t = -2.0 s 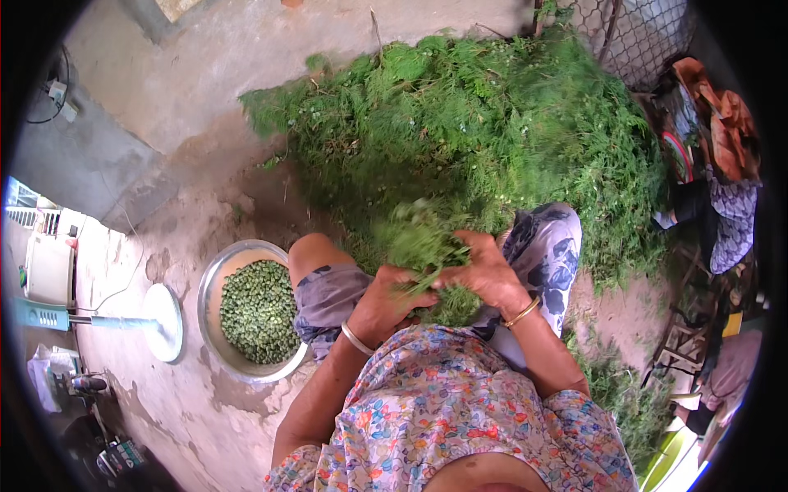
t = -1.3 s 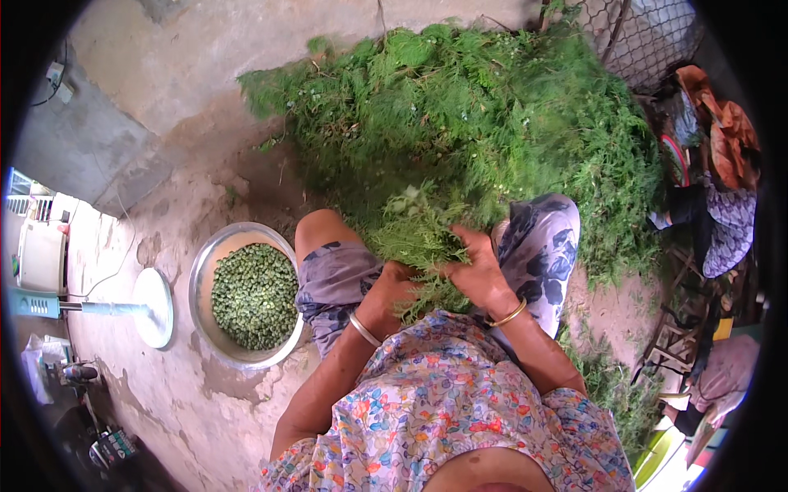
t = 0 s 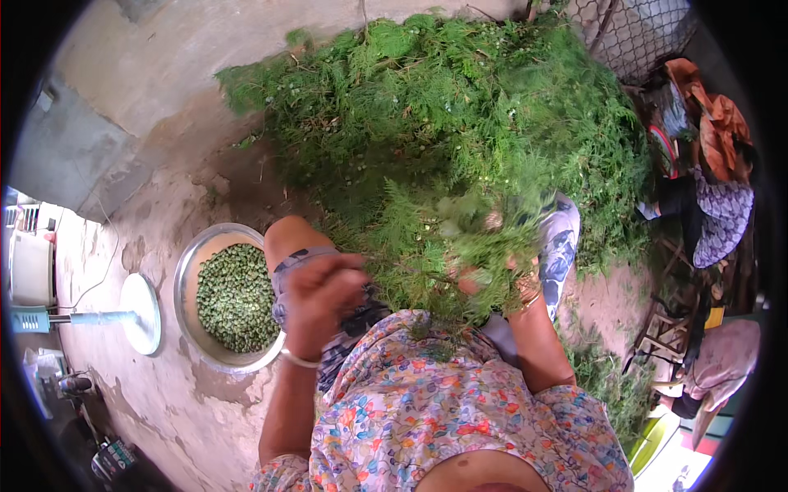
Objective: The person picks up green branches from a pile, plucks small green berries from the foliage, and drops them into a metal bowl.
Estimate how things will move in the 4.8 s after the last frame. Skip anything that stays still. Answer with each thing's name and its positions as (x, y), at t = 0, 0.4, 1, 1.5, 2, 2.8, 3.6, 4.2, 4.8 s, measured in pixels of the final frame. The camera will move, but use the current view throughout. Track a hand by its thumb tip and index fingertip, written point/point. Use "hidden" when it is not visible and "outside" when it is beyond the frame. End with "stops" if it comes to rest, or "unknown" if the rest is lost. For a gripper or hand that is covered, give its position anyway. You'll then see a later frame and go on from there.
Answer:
green cypress branch: (474, 252) (438, 256) (437, 251) (421, 249) (430, 262) (421, 263) (418, 263) (416, 266) (442, 258)
left hand: (354, 275)/(359, 269) (409, 282)/(404, 264) (423, 279)/(424, 279) (357, 249)/(358, 255) (435, 306)/(435, 290) (420, 287)/(404, 297) (422, 290)/(410, 289) (421, 289)/(417, 286) (395, 278)/(402, 271)
right hand: (508, 236)/(483, 233) (450, 257)/(440, 242) (432, 264)/(434, 240) (442, 262)/(451, 246) (452, 282)/(449, 237) (424, 273)/(430, 255) (420, 275)/(422, 264) (416, 289)/(429, 255) (459, 260)/(448, 249)

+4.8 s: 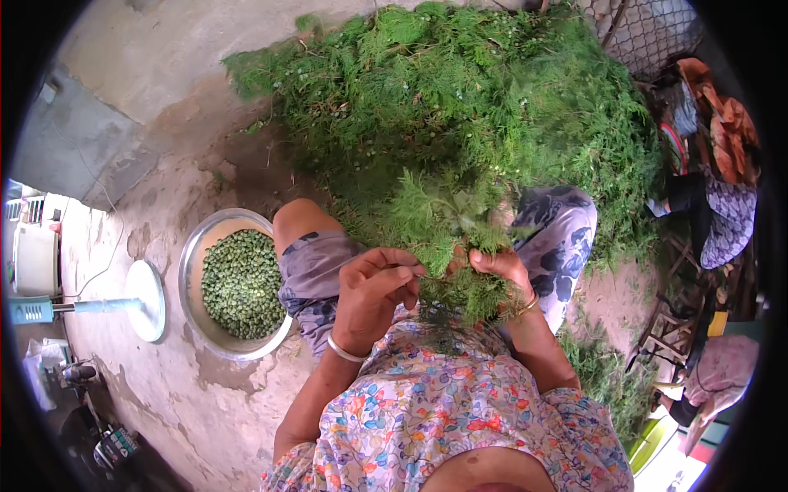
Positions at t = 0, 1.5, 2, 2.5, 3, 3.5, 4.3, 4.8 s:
green cypress branch: (453, 246) (415, 280) (416, 279) (422, 275) (419, 274) (417, 285) (419, 287) (434, 284)
small green berry cluster: hidden (383, 274) (335, 267) hidden hidden hidden hidden hidden
small green berry sprig: hidden hidden hidden hidden hidden (375, 277) (364, 296) (307, 276)
left hand: (405, 265)/(412, 259) (368, 269)/(380, 270) (331, 260)/(338, 255) (397, 286)/(394, 274) (228, 276)/(219, 265) (399, 304)/(403, 263) (385, 311)/(380, 296) (300, 272)/(319, 260)
right hand: (470, 248)/(458, 237) (447, 304)/(446, 294) (450, 314)/(450, 303) (453, 314)/(446, 300) (458, 315)/(450, 295) (460, 321)/(453, 299) (462, 323)/(451, 306) (472, 319)/(458, 300)

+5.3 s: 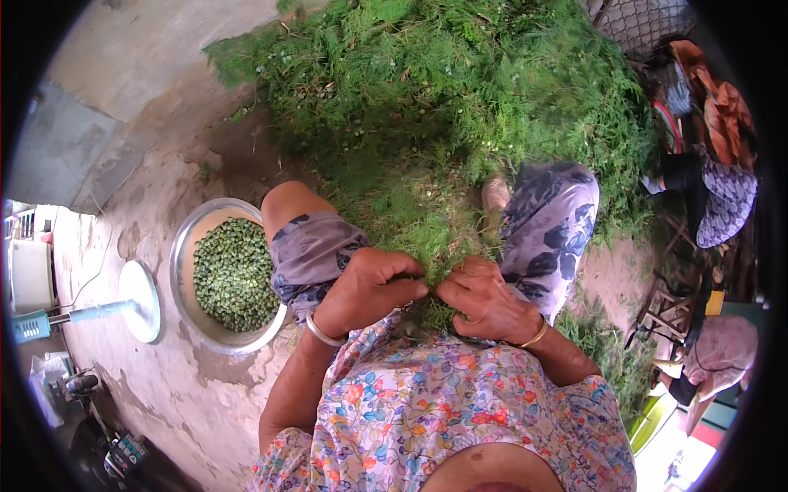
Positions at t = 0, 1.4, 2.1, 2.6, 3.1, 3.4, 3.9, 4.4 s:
green cypress branch: (431, 271) (487, 224) (473, 195) (469, 196) (351, 149) (305, 138) (622, 106) hidden
left hand: (423, 289)/(415, 285) (224, 260)/(202, 245) (362, 248)/(348, 224) (444, 255)/(444, 229) (360, 194)/(369, 182) (309, 161)/(320, 137) (367, 202)/(369, 206) (378, 203)/(376, 208)
right hand: (456, 311)/(444, 290) (498, 242)/(502, 238) (504, 194)/(514, 171) (532, 154)/(505, 140) (459, 217)/(460, 196) (402, 262)/(404, 266) (646, 225)/(647, 225) (658, 306)/(652, 303)

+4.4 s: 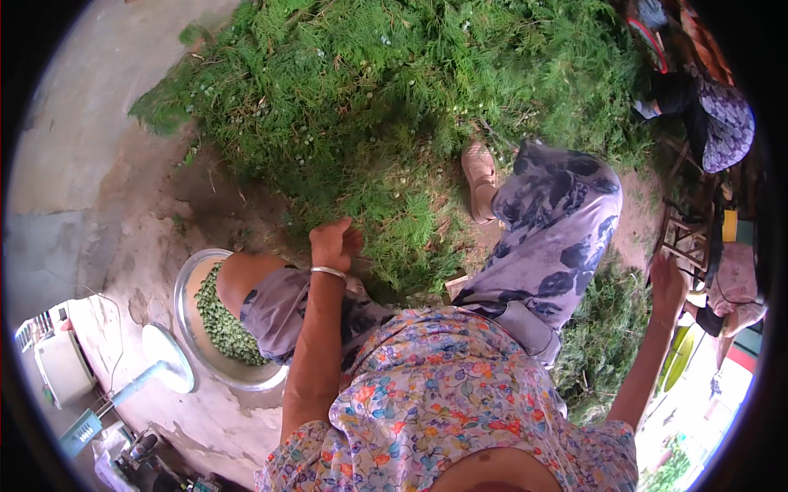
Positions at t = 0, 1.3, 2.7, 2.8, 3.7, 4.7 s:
left hand: (347, 216)/(348, 219) (394, 212)/(393, 206) (424, 244)/(421, 238) (419, 249)/(417, 241) (419, 233)/(419, 229) (430, 229)/(430, 226)
right hand: (675, 262)/(668, 257) (529, 65)/(524, 81) (523, 69)/(521, 89) (523, 68)/(521, 87) (528, 79)/(521, 92) (524, 87)/(518, 91)

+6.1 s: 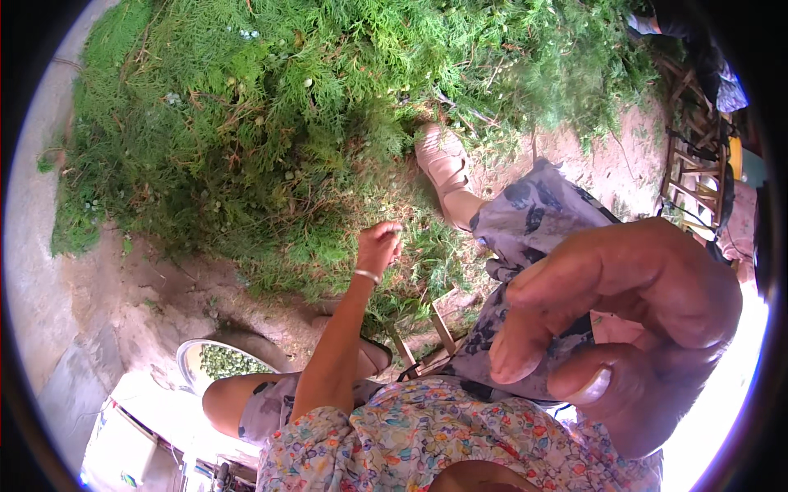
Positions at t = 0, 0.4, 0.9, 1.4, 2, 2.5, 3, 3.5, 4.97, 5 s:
left hand: (397, 235)/(399, 228) (385, 213)/(382, 201) (380, 231)/(380, 232) (394, 186)/(390, 174) (386, 225)/(386, 225) (370, 217)/(369, 217) (374, 192)/(369, 190) (373, 217)/(373, 216) (395, 258)/(395, 254) (392, 254)/(391, 250)
right hand: (550, 371)/(545, 270) (542, 375)/(536, 269) (543, 371)/(537, 259) (564, 343)/(551, 243) (565, 371)/(531, 252) (561, 373)/(552, 251) (547, 377)/(541, 264) (538, 395)/(544, 284) (541, 388)/(536, 244) (540, 395)/(534, 246)

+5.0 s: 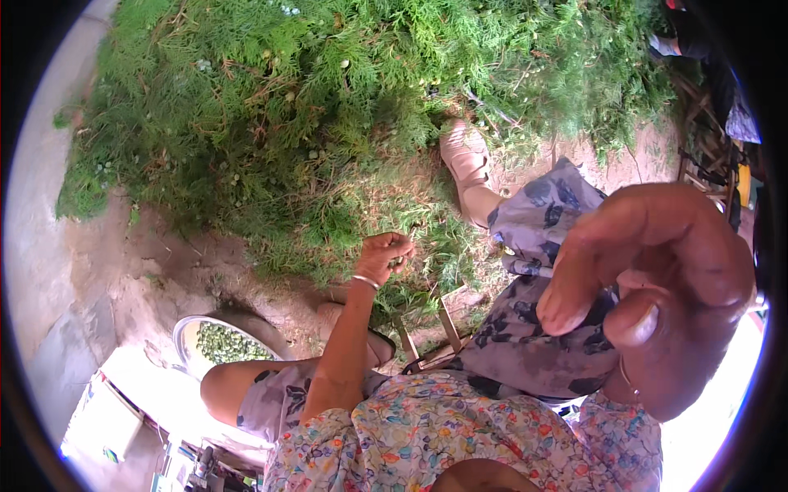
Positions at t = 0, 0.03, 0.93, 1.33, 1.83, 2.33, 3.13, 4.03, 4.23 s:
handful of green berries: hidden hidden (361, 203) (364, 180) (355, 236) (350, 422) (345, 442) (357, 419) (359, 424)
left hand: (410, 249)/(410, 245) (406, 245)/(406, 241) (371, 202)/(366, 203) (370, 177)/(367, 173) (337, 221)/(357, 210) (327, 416)/(353, 401) (314, 438)/(343, 428) (321, 411)/(351, 405) (327, 415)/(354, 411)
right hand: (622, 308)/(590, 202) (623, 312)/(589, 203) (610, 311)/(584, 205) (596, 313)/(573, 229) (435, 262)/(417, 198) (348, 400)/(343, 397) (362, 442)/(352, 447) (379, 435)/(381, 435) (374, 451)/(377, 446)

